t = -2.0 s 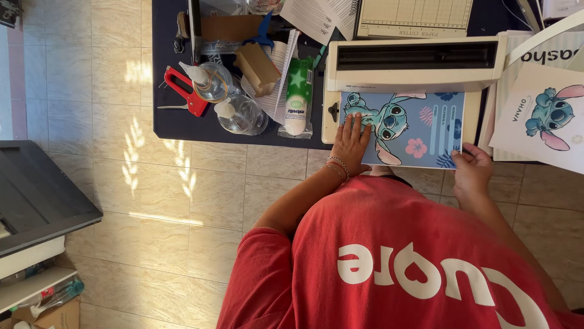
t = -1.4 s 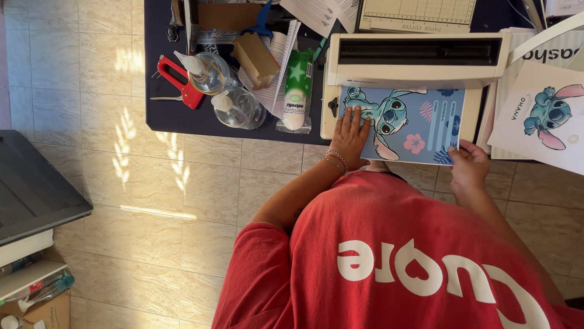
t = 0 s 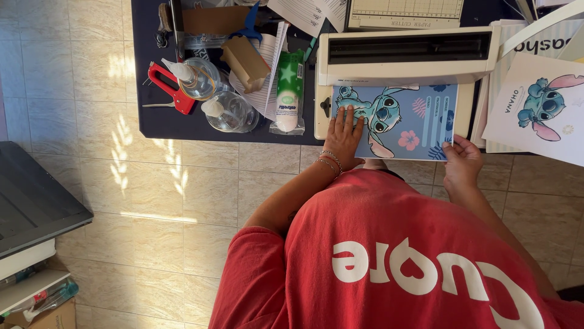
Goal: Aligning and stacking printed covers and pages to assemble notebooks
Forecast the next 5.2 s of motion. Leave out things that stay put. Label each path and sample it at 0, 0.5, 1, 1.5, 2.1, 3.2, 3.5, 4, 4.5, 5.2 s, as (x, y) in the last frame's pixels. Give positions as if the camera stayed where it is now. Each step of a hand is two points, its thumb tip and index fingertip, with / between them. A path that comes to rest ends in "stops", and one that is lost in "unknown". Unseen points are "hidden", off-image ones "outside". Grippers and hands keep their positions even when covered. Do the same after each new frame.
binding machine lever with black grip: (542, 23) (542, 23) (542, 23) (542, 23) (542, 23) (542, 23) (542, 23) (542, 23) (555, 35) (482, 131)
right hand: (444, 142)/(453, 136) (445, 142)/(454, 135) (446, 142)/(455, 134) (445, 141)/(454, 133) (445, 142)/(455, 133) outside (420, 168)/(414, 136) (423, 149)/(431, 116) (577, 44)/outside (467, 168)/(490, 155)

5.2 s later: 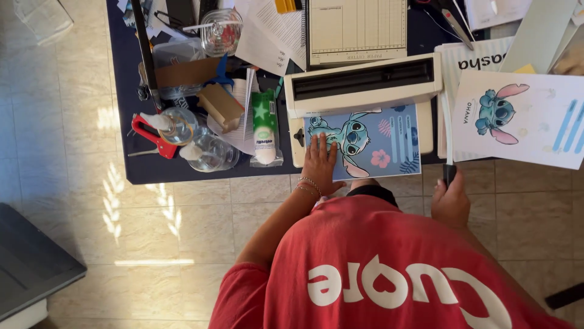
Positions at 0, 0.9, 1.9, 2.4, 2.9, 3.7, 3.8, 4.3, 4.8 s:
blue Stitch notebook cover: (362, 141) (363, 143) (369, 138) (370, 141) (370, 143) (372, 160) (376, 163) (365, 115) (383, 84)
binding machine lever with black grip: (448, 142) (483, 42) stops
left hand: (344, 185)/(335, 139) (337, 181)/(336, 141) (337, 174)/(350, 164) (325, 177)/(312, 168) (325, 173)/(318, 171) (323, 186)/(322, 180) (322, 190)/(321, 182) (299, 157)/(298, 148) (308, 132)/(307, 125)
right hand: (440, 178)/(458, 163) (510, 97)/(562, 68) (421, 161)/(428, 150) (422, 160)/(430, 150) (423, 163)/(431, 153) (422, 191)/(424, 181) (422, 198)/(424, 188) (427, 158)/(431, 145) (456, 131)/(454, 117)

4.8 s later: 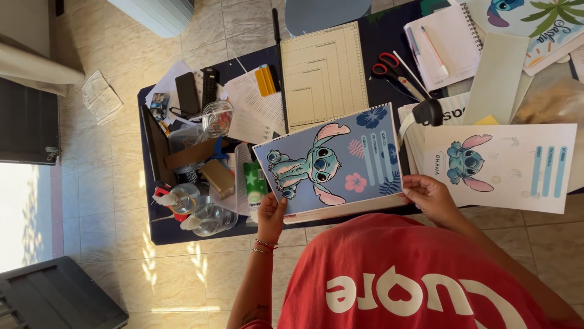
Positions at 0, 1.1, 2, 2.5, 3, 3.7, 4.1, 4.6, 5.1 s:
blue Stitch notebook cover: (330, 160) (325, 93) (311, 134) stops
white Stitch Ohana page: (498, 166) (498, 166) (519, 203) (377, 218) (347, 198) stops
left hand: (282, 199)/(281, 193) (287, 126)/(281, 122) (342, 231)/(348, 225) (327, 248)/(324, 232) (299, 230)/(295, 221) (332, 234)/(326, 205) stops
right hand: (404, 193)/(402, 179) (480, 204)/(476, 212) (486, 247)/(497, 245) (386, 253)/(390, 253) (401, 225)/(406, 224) (394, 220)/(399, 217) (392, 216)/(397, 213) stops

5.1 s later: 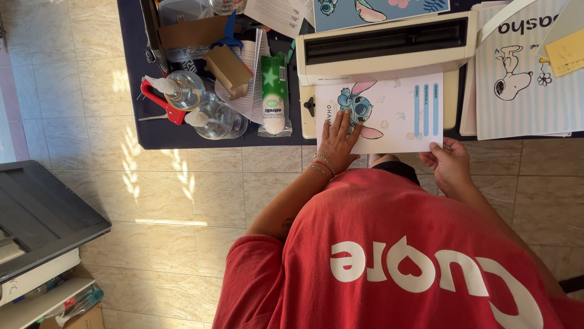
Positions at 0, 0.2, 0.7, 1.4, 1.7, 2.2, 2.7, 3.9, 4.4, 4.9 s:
binding machine lever with black grip: (505, 13) (505, 13) (505, 13) (505, 13) (505, 13) (505, 13) (505, 13) (505, 13) (505, 13) (536, 9)
right hand: (434, 142)/(441, 138) (433, 141)/(440, 138) (433, 142)/(439, 139) (433, 141)/(439, 138) (431, 140)/(438, 137) (473, 126)/(479, 117) (536, 70)/(545, 61) (436, 129)/(445, 124) (455, 121)/(463, 115) (554, 5)/outside

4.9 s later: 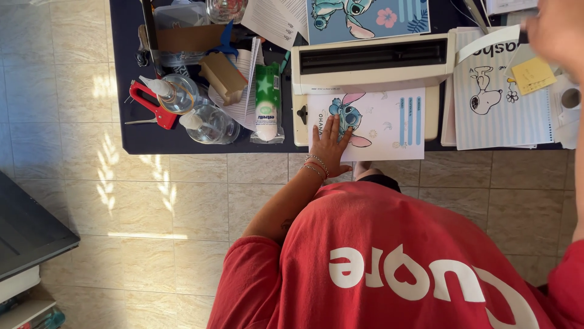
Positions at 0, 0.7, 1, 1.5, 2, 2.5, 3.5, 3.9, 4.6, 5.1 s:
white Stitch Ohana page: (366, 123) (366, 120) (366, 123) (365, 126) (364, 123) (365, 125) (348, 159) (209, 196) (3, 172) outside
binding machine lever with black grip: (505, 35) (454, 124) (455, 132) (503, 47) (503, 47) (503, 47) (503, 47) hidden hidden hidden
left hand: (353, 167)/(351, 127) (346, 169)/(350, 128) (343, 169)/(351, 129) (335, 164)/(349, 129) (334, 157)/(349, 138) (336, 159)/(350, 141) (289, 187)/(284, 178) (143, 232)/(141, 229) outside outside
right hand: (518, 33)/(544, 39) (442, 163)/(464, 147) (442, 166)/(462, 149) (543, 104)/outside (387, 193)/(393, 181) (415, 152)/(419, 149) (401, 182)/(404, 174) (270, 176)/(271, 171) (32, 125)/(34, 119) outside

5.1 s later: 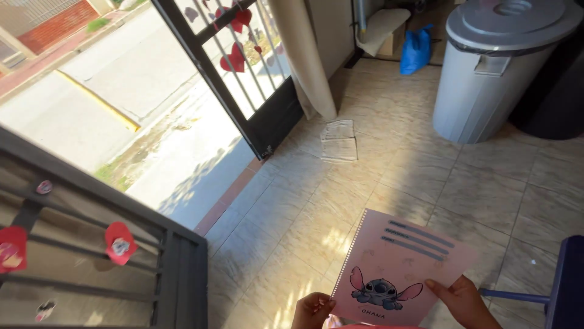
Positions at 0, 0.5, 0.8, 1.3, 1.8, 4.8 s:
white Stitch Ohana page: (400, 270) (427, 165) (506, 131) outside outside hidden
left hand: (334, 303)/(333, 305) (388, 164)/(392, 150) (478, 103)/(481, 105) outside outside unknown
right hand: (431, 281)/(450, 282) (458, 174)/(457, 178) (532, 149)/(525, 152) outside outside unknown

